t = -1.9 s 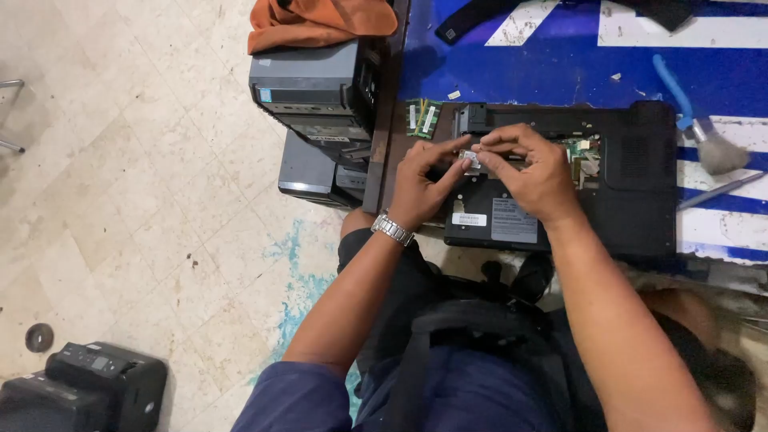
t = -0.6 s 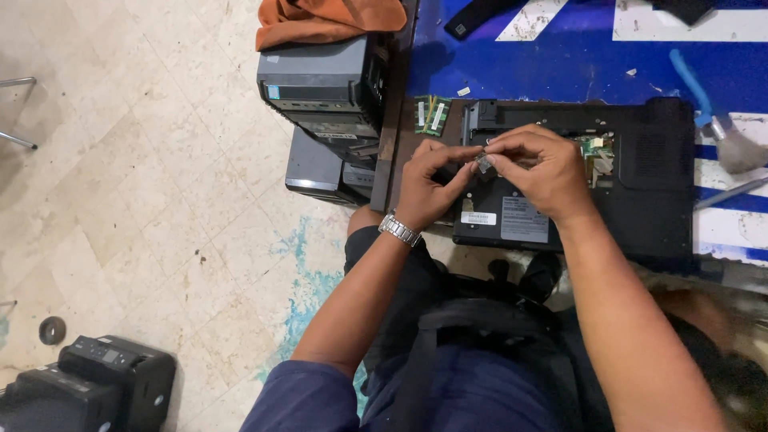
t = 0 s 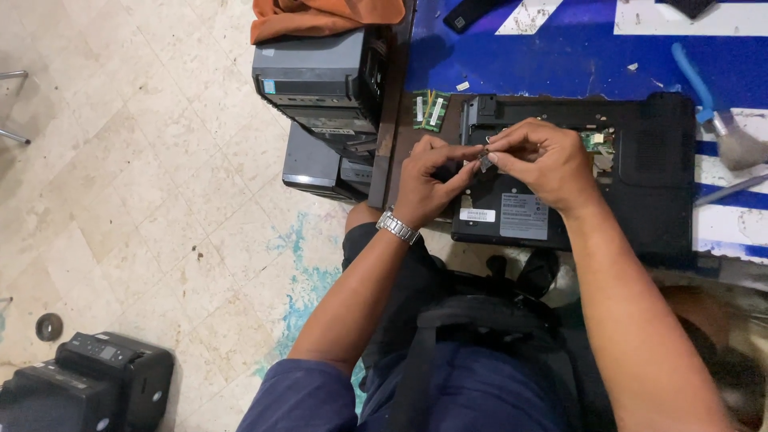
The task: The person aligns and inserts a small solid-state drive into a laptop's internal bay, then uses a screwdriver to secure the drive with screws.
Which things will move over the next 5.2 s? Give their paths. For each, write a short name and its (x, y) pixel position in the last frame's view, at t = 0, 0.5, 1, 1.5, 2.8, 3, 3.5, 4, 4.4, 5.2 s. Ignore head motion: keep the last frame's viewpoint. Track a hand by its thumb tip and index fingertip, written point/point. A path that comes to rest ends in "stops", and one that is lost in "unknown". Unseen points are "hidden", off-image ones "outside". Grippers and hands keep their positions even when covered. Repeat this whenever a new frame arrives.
small circuit card with white label (SSD): (486, 162) (483, 164) (488, 168) (484, 165) (493, 135) (488, 141) (486, 140) (487, 145) (473, 144) (496, 147)
left hand: (473, 166)/(476, 147) (473, 170)/(452, 159) (476, 174)/(460, 165) (476, 171)/(466, 159) (473, 154)/(474, 142) (468, 153)/(463, 139) (478, 159)/(453, 143) (478, 157)/(474, 150) (466, 146)/(464, 123) (487, 162)/(490, 136)
right hand: (494, 155)/(494, 145) (492, 163)/(494, 149) (492, 168)/(492, 158) (491, 163)/(491, 153) (501, 138)/(498, 119) (495, 148)/(491, 124) (495, 145)/(492, 126) (492, 146)/(481, 131) (490, 161)/(504, 149) (505, 144)/(504, 124)

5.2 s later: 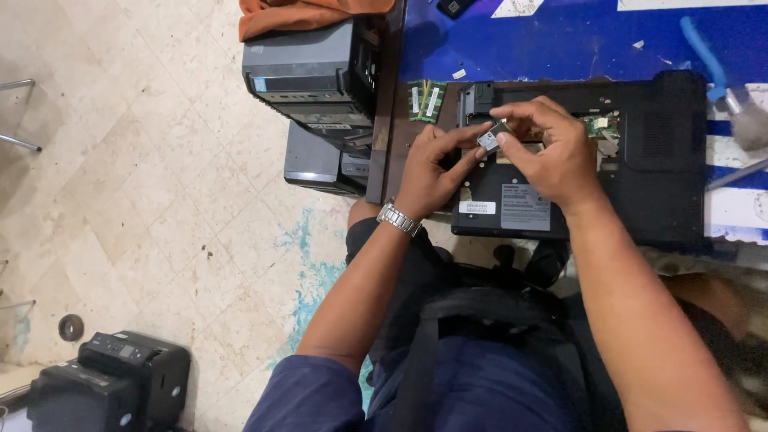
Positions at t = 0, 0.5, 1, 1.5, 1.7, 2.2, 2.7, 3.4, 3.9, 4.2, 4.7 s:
small circuit card with white label (SSD): (492, 137) (492, 128) (482, 128) (478, 121) (476, 122) (473, 124) (473, 123) (467, 116) (480, 122) stops
left hand: (483, 153)/(486, 126) (470, 141)/(473, 133) (469, 138)/(470, 134) (461, 133)/(458, 138) (461, 135)/(458, 138) (465, 138)/(464, 145) (464, 138)/(465, 147) (458, 131)/(461, 140) (471, 140)/(469, 148) stops
right hand: (502, 133)/(500, 113) (506, 125)/(504, 109) (493, 124)/(512, 103) (478, 156)/(481, 148) (485, 147)/(486, 145) (485, 142)/(487, 139) (484, 144)/(484, 140) (491, 127)/(489, 126) (486, 138)/(488, 135) (482, 144)/(487, 144) (486, 142)/(490, 142)

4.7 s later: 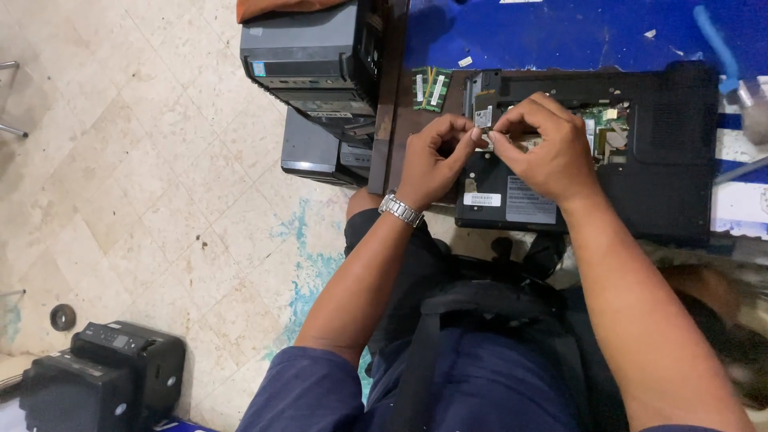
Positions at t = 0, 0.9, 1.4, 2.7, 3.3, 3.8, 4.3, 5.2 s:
small circuit card with white label (SSD): (485, 112) (468, 118) (471, 118) (468, 121) (468, 123) (470, 124) (472, 124) (474, 131)
left hand: (478, 132)/(478, 136) (479, 136)/(463, 143) (480, 135)/(466, 141) (478, 137)/(462, 145) (476, 135)/(461, 143) (477, 138)/(468, 147) (479, 137)/(464, 153) (481, 141)/(480, 141)

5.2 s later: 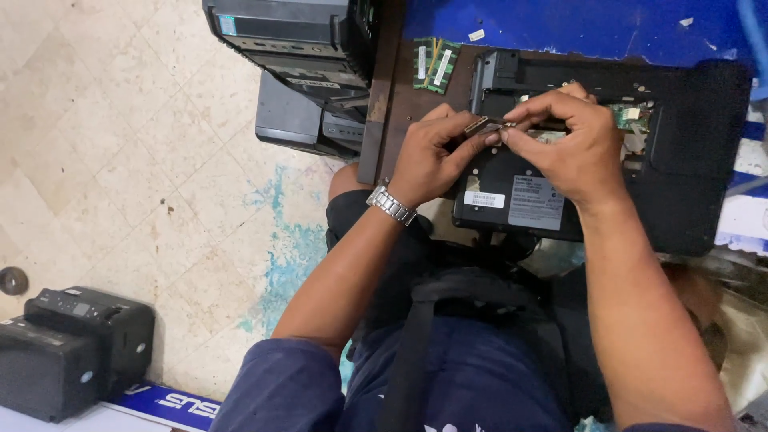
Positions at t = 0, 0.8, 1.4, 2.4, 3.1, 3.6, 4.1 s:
left hand: (493, 140)/(490, 138) (492, 139)/(494, 132) (494, 145)/(495, 137) (489, 133)/(479, 143) (487, 138)/(479, 146) (486, 132)/(482, 140) (489, 135)/(474, 148)

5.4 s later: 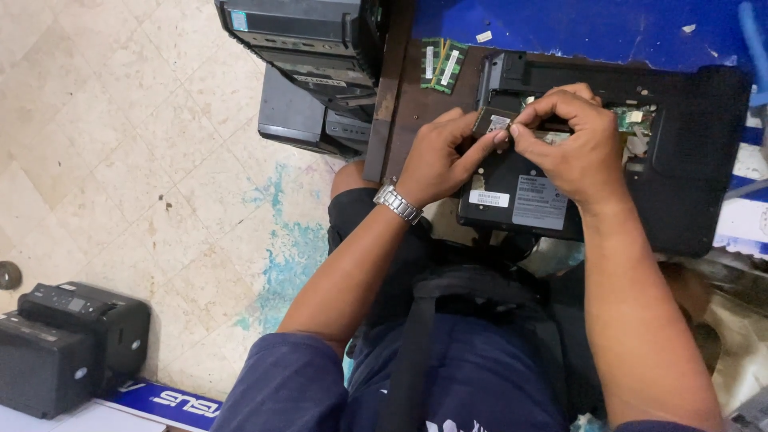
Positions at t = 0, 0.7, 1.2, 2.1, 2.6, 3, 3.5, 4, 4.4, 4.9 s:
left hand: (500, 136)/(484, 147) (502, 139)/(482, 150) (501, 138)/(489, 146) (499, 138)/(483, 148) (498, 140)/(499, 136) (496, 137)/(489, 146) (497, 134)/(478, 149) (499, 137)/(476, 150) (498, 140)/(488, 145) (499, 134)/(483, 148)

